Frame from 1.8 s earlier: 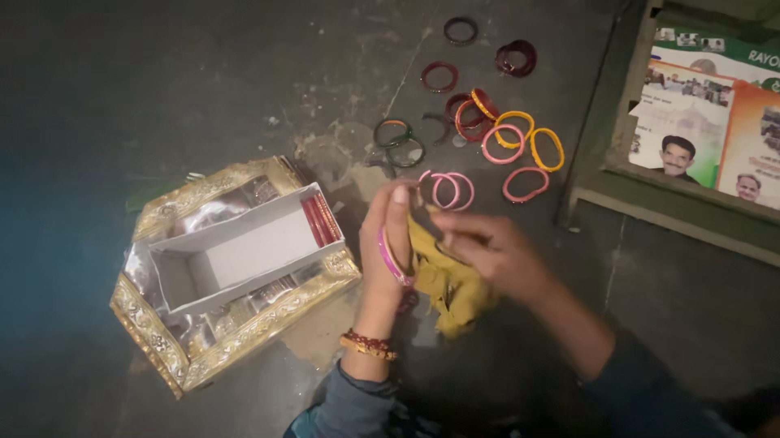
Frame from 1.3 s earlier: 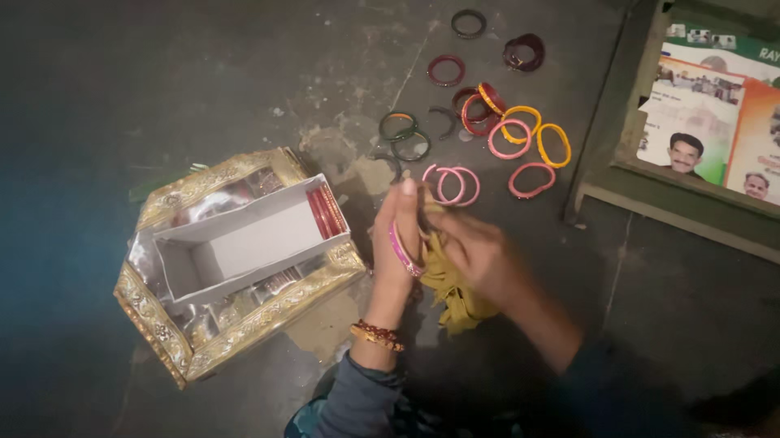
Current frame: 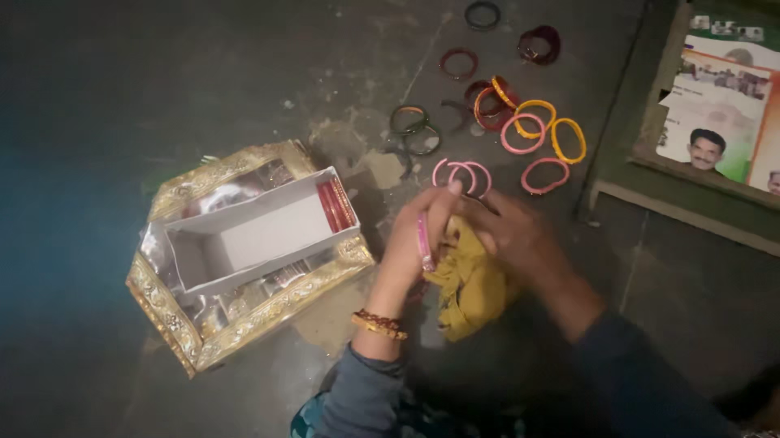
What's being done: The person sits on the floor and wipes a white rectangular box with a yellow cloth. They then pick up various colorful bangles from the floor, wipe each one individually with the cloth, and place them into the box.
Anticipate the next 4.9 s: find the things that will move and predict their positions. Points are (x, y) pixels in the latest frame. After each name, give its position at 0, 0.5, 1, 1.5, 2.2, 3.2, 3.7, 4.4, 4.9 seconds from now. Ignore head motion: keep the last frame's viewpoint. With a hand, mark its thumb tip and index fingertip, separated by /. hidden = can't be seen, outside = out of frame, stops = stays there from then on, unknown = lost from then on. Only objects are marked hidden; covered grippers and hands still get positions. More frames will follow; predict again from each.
yellow cloth: (469, 282) (463, 285) (458, 287) (464, 287) (457, 289) (572, 290) (504, 289) stops
magenta bangle with gold trim: (424, 241) (332, 222) (301, 220) (311, 218) (311, 216) (319, 216) stops
red and yellow bangle: (505, 94) (505, 94) (505, 94) (505, 94) (505, 94) (505, 94) (505, 94) (475, 88) (460, 132)
red and yellow bangle: (491, 108) (491, 108) (491, 108) (491, 108) (491, 108) (491, 108) (491, 108) (464, 111) (451, 135)
left hand: (448, 188)/(454, 200) (331, 183)/(313, 150) (284, 206)/(247, 182) (310, 202)/(247, 172) (286, 172)/(261, 180) (438, 196)/(436, 196) (447, 217)/(459, 214) (445, 216)/(457, 217) (441, 213)/(452, 211)
right hand: (468, 229)/(454, 200) (483, 254)/(470, 238) (470, 261)/(455, 248) (486, 239)/(476, 222) (470, 257)/(463, 244) (491, 275)/(478, 254) (525, 161)/(522, 138) (469, 138)/(489, 86) (465, 157)/(470, 139)

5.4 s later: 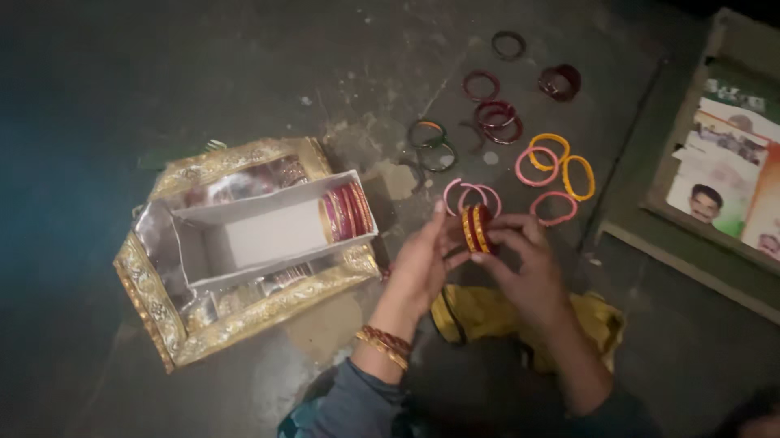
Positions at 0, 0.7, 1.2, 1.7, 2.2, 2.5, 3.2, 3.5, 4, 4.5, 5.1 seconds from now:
yellow cloth: (500, 316) (515, 318) (517, 321) (526, 296) (495, 288) (493, 288) (493, 324) (498, 316) (489, 323) (483, 325) (476, 307)
red and yellow bangle: (481, 229) (468, 235) (459, 231) (491, 241) (478, 250) (483, 256) (493, 270) (497, 275) hidden hidden hidden
red and yellow bangle: (469, 230) (454, 232) (445, 229) (477, 238) (468, 244) (473, 252) (484, 270) (488, 277) hidden hidden hidden
left hand: (437, 206)/(470, 216) (471, 245)/(478, 218) (463, 243)/(467, 211) (493, 255)/(488, 242) (489, 264)/(491, 244) (488, 270)/(490, 253) (508, 286)/(510, 261) (489, 286)/(504, 263) (499, 286)/(503, 272) (497, 282)/(502, 261) (494, 288)/(503, 260)
right hand: (478, 259)/(488, 236) (518, 336)/(526, 308) (519, 340)/(516, 310) (578, 270)/(581, 237) (508, 228)/(517, 207) (495, 225)/(494, 209) (497, 250)/(500, 229) (513, 224)/(504, 217) (501, 271)/(495, 251) (499, 284)/(492, 253) (493, 279)/(485, 251)

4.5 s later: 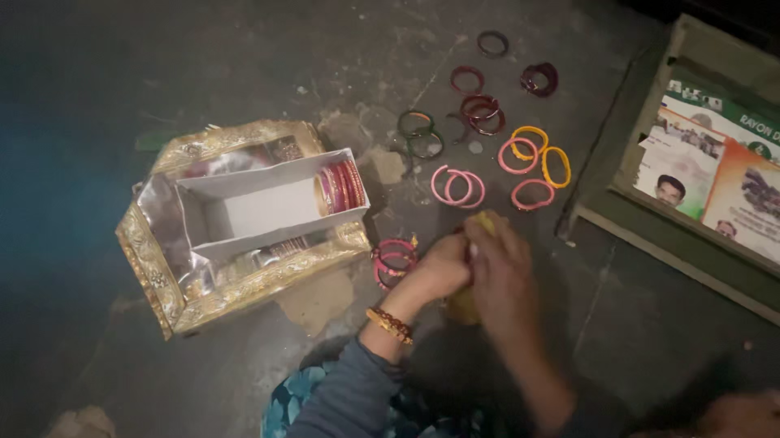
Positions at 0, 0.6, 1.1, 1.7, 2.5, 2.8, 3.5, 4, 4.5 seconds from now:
yellow cloth: (466, 292) (460, 272) (492, 294) (483, 303) (505, 281) (527, 250) (473, 285) (468, 272) (453, 288)
red and yellow bangle: hidden hidden (478, 260) (492, 222) (477, 205) (482, 205) (482, 222) (477, 202) hidden
red and yellow bangle: hidden hidden (469, 262) (460, 216) (433, 206) (436, 208) (444, 209) (441, 191) (429, 197)
left hand: (480, 257)/(484, 238) (476, 260)/(485, 234) (481, 293)/(484, 273) (465, 213)/(475, 219) (473, 213)/(457, 212) (473, 210)/(456, 194) (499, 243)/(479, 189) (490, 213)/(480, 188) (449, 191)/(456, 201)
right hand: (481, 256)/(475, 227) (476, 248)/(469, 222) (487, 222)/(468, 225) (514, 237)/(517, 229) (563, 238)/(570, 244) (611, 231)/(594, 231) (506, 229)/(484, 217) (504, 215)/(489, 210) (454, 258)/(461, 232)

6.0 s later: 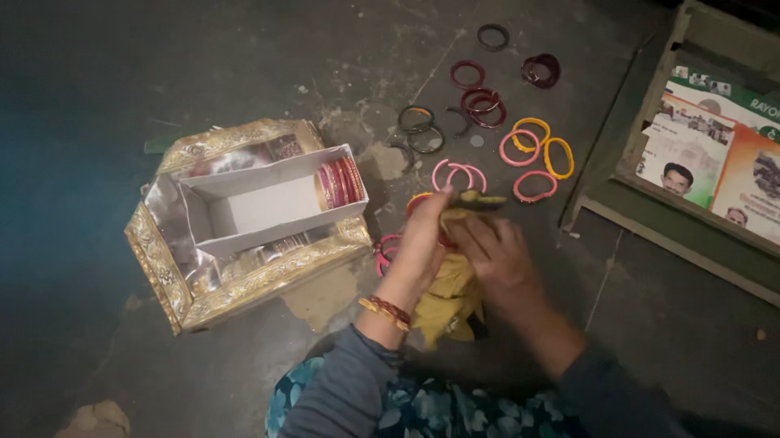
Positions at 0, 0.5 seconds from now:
yellow cloth: (448, 286) (481, 275)
red and yellow bangle: (420, 203) (436, 194)
left hand: (445, 188)/(462, 188) (462, 200)/(478, 205)
right hand: (470, 257)/(454, 223) (539, 246)/(530, 216)

